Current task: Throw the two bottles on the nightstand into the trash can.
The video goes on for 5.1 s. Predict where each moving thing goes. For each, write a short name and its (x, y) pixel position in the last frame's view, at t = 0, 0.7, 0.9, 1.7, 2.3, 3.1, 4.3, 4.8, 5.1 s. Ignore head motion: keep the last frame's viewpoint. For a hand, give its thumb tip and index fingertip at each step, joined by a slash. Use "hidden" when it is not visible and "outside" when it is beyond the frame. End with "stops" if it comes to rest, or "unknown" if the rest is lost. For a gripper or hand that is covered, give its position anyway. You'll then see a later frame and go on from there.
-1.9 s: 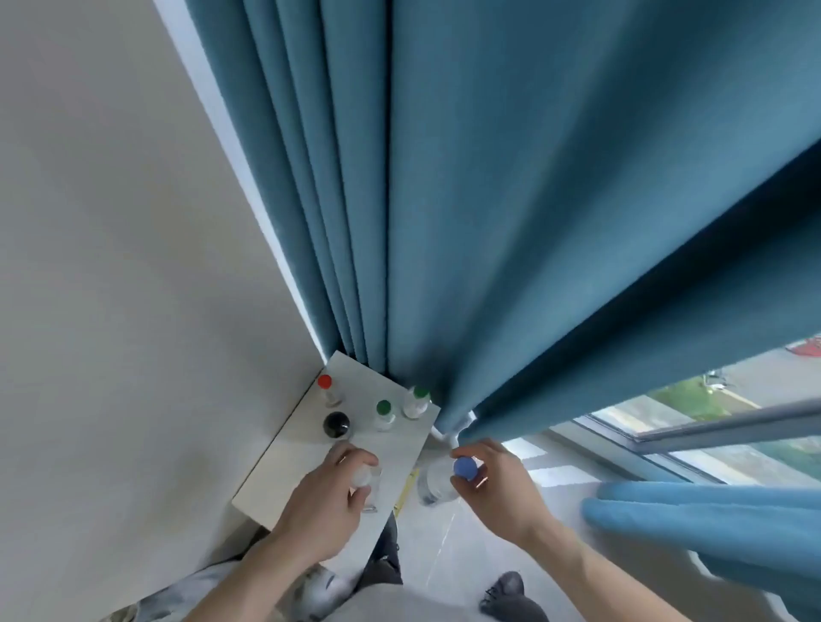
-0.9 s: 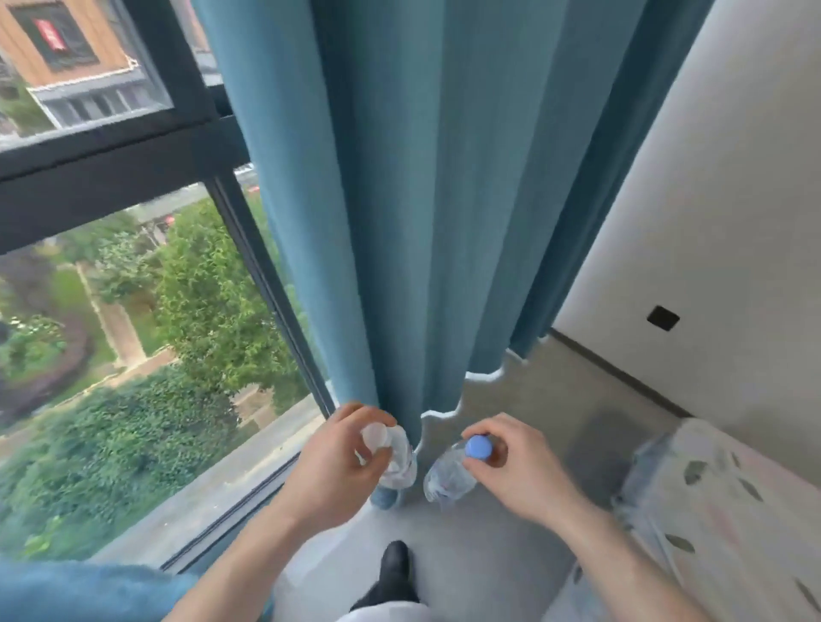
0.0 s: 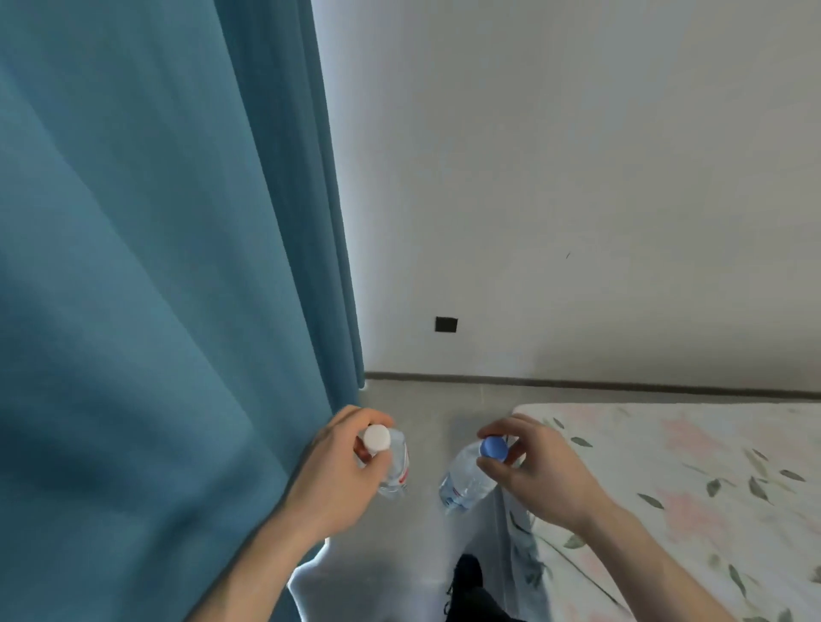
clear bottle with white cap and red label: (390, 459) (494, 243) (510, 219) (592, 189) (743, 196) outside outside outside outside
clear bottle with blue cap and blue label: (468, 476) (537, 266) (550, 240) (609, 219) (759, 222) outside outside outside outside
left hand: (385, 450)/(393, 434) (482, 250)/(490, 236) (501, 226)/(509, 214) (591, 190)/(602, 186) (747, 195)/(758, 192) outside outside outside outside
right hand: (482, 461)/(479, 441) (539, 270)/(538, 263) (550, 246)/(551, 239) (619, 219)/(624, 215) (771, 222)/(780, 218) outside outside outside outside

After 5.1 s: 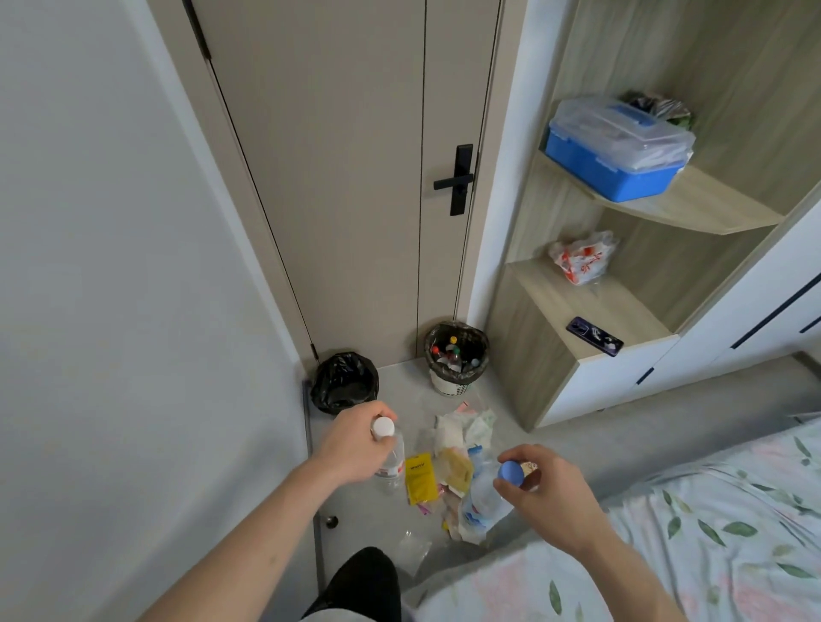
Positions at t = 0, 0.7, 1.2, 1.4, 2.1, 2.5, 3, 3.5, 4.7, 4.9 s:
clear bottle with white cap and red label: (391, 451) (396, 336) (415, 317) (427, 310) (455, 326) (448, 356) (450, 362) (438, 355) stops
clear bottle with blue cap and blue label: (489, 498) (439, 361) (471, 350) (482, 338) (476, 337) (466, 354) (466, 363) stops
left hand: (389, 436)/(395, 423) (393, 320)/(396, 315) (413, 301)/(418, 296) (426, 294)/(431, 289) (451, 318)/(454, 315) (448, 347)/(450, 346) (444, 354)/(452, 349) (447, 332)/(458, 328) (493, 381)/(533, 375) (520, 406)/(569, 405)
right hand: (495, 483)/(499, 468) (443, 337)/(447, 331) (472, 327)/(478, 321) (485, 317)/(490, 312) (483, 326)/(482, 323) (471, 345)/(471, 342) (466, 354)/(471, 350) (461, 355)/(474, 352) (496, 442)/(545, 447) (512, 475)/(566, 491)

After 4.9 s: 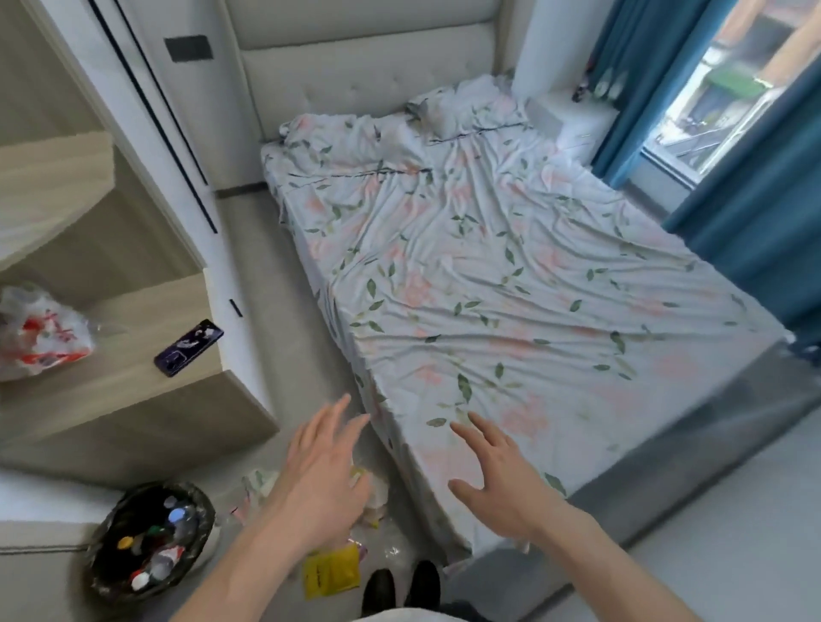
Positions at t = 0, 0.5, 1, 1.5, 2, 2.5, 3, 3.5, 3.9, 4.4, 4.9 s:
left hand: (370, 461)/(367, 402) (495, 413)/(496, 362) (633, 358)/(616, 313) (684, 318)/(675, 271) (761, 266)/(746, 229) outside outside outside outside outside outside
right hand: (450, 474)/(452, 418) (587, 463)/(592, 408) (699, 365)/(692, 323) (762, 336)/(754, 300) outside/(811, 256) outside outside outside outside outside outside

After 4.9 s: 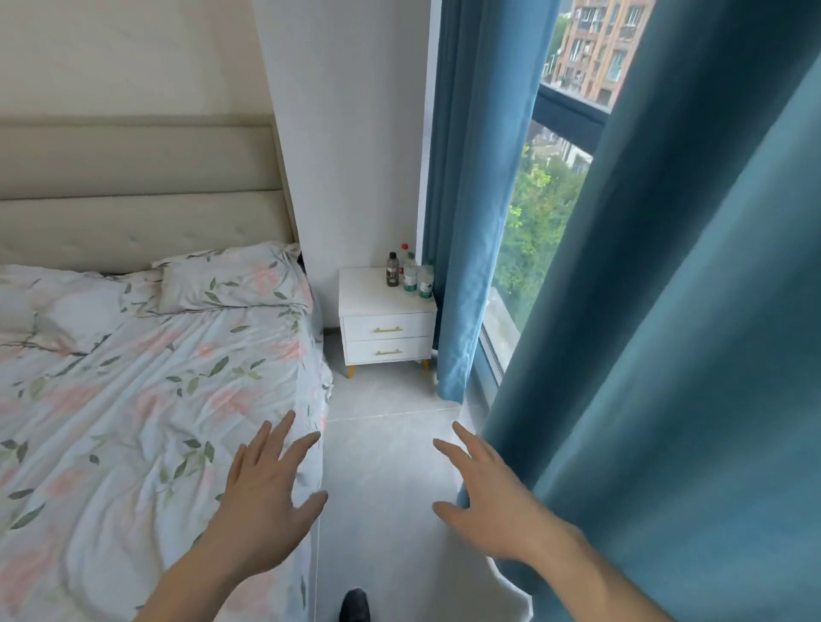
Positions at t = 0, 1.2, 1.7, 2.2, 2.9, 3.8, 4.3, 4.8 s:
clear bottle with green cap: (410, 273) (410, 273) (410, 273) (410, 273) (408, 274) (398, 245) (432, 282) (445, 370)
clear bottle with green cap: (426, 280) (426, 280) (426, 280) (426, 280) (422, 279) (410, 256) (420, 300) (401, 405)
left hand: (324, 484)/(317, 428) (375, 233)/(373, 217) (382, 222)/(384, 215) (402, 235)/(408, 233) (407, 253)/(409, 256) (397, 211)/(406, 214) (424, 249)/(433, 249) (438, 329)/(444, 333)
right hand: (436, 498)/(437, 434) (416, 243)/(417, 229) (416, 227)/(418, 220) (424, 240)/(426, 240) (430, 261)/(425, 261) (412, 235)/(415, 223) (417, 273)/(428, 266) (391, 371)/(410, 369)

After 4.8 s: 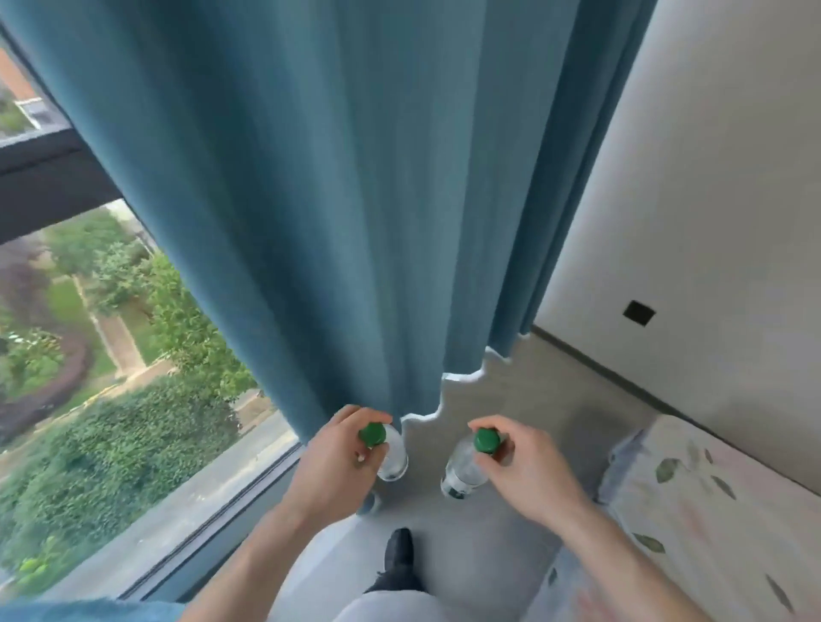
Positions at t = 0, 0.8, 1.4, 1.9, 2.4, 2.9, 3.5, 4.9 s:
clear bottle with green cap: (387, 450) (596, 277) (715, 225) (790, 219) outside outside outside hidden
clear bottle with green cap: (468, 464) (663, 315) (765, 266) outside outside outside outside hidden
left hand: (382, 445)/(394, 424) (607, 263)/(621, 252) (724, 209)/(740, 198) (800, 205)/(820, 198) outside outside outside unknown
right hand: (481, 458)/(468, 432) (680, 301)/(684, 285) (785, 250)/(788, 236) outside outside outside outside unknown

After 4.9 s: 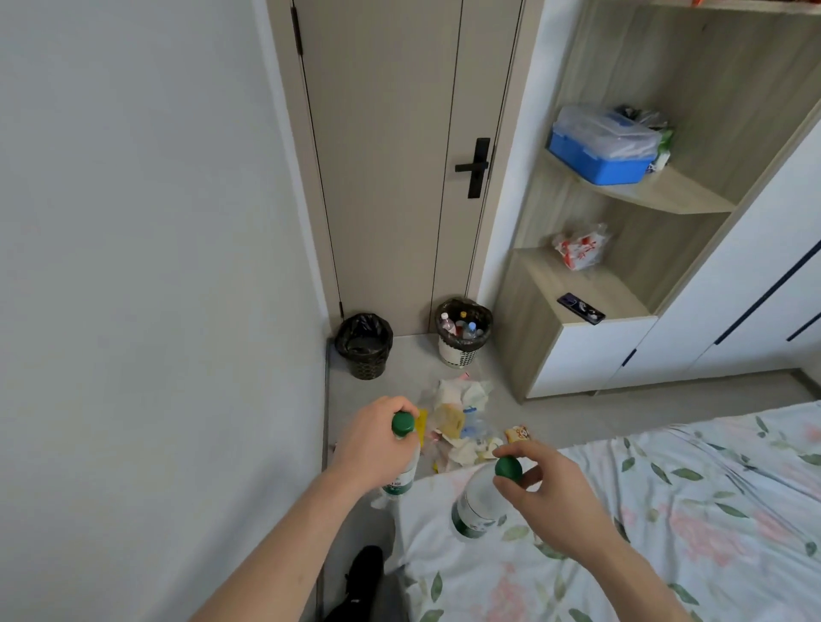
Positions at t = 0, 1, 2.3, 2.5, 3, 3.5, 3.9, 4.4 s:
clear bottle with green cap: (402, 459) (413, 296) (455, 276) (457, 287) (456, 311) (455, 309) stops
clear bottle with green cap: (484, 498) (477, 336) (483, 300) (479, 307) (472, 325) (460, 323) stops
left hand: (411, 433)/(419, 418) (420, 265)/(422, 263) (451, 260)/(456, 260) (455, 274)/(459, 274) (453, 299)/(458, 300) (446, 296)/(455, 295) (441, 275)/(449, 276) (471, 258)/(485, 260)
right hand: (498, 480)/(494, 459) (475, 296)/(478, 287) (479, 272)/(481, 267) (478, 283)/(479, 277) (474, 305)/(473, 303) (460, 306)/(467, 305) (459, 289)/(471, 293) (466, 273)/(487, 281)

